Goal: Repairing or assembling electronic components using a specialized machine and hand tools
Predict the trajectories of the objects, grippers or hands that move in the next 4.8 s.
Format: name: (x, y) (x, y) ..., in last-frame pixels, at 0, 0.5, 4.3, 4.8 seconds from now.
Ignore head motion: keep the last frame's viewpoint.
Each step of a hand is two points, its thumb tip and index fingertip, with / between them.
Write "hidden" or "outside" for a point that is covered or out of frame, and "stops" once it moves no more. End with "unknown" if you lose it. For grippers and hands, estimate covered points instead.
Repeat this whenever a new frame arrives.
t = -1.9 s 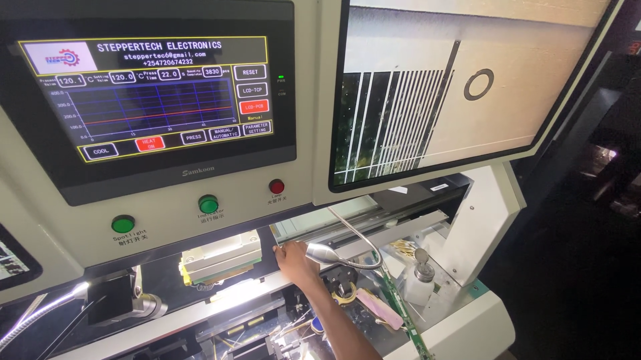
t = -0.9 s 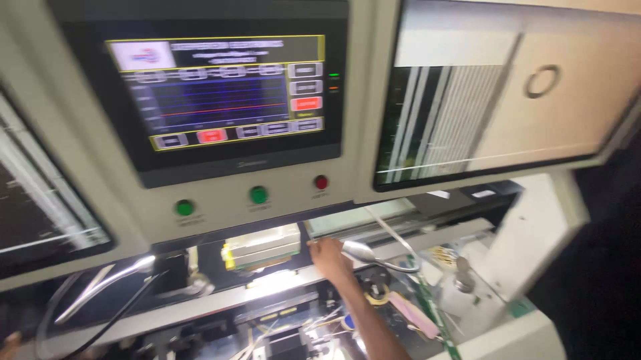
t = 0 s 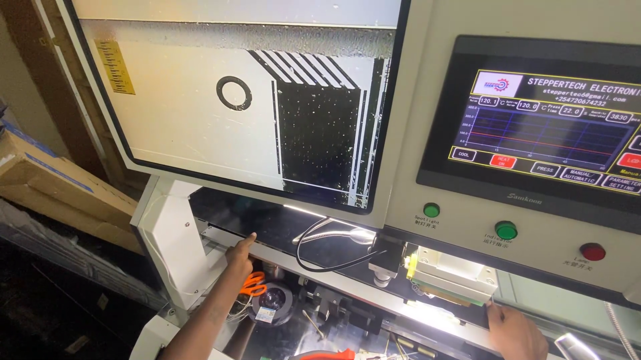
right hand: (492, 299)/(495, 316) (493, 300)/(494, 320) (501, 301)/(506, 326) (502, 301)/(506, 325)

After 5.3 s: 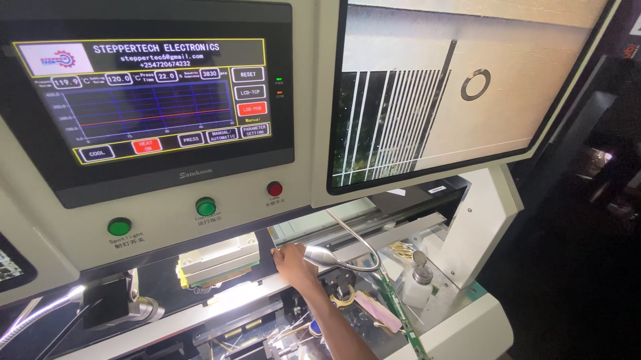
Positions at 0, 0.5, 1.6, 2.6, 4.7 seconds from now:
black LCD panel: (58, 318) (90, 325) (67, 327) (63, 326) (62, 324)
left hand: (33, 359)/(36, 313) outside outside outside unknown

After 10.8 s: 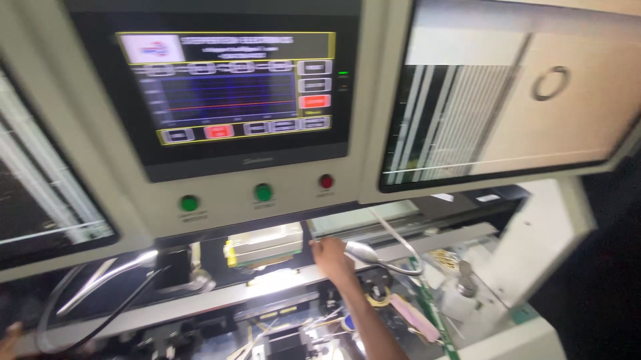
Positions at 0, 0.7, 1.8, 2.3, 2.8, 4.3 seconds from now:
black LCD panel: (125, 285) (129, 282) (122, 282) (124, 272) (127, 280) (144, 286)
left hand: (28, 353)/(24, 310) outside unknown
right hand: (312, 241)/(320, 256) (306, 242)/(316, 251) (309, 244)/(314, 259) (308, 240)/(318, 257) (312, 238)/(316, 257) (338, 301)/(338, 302)

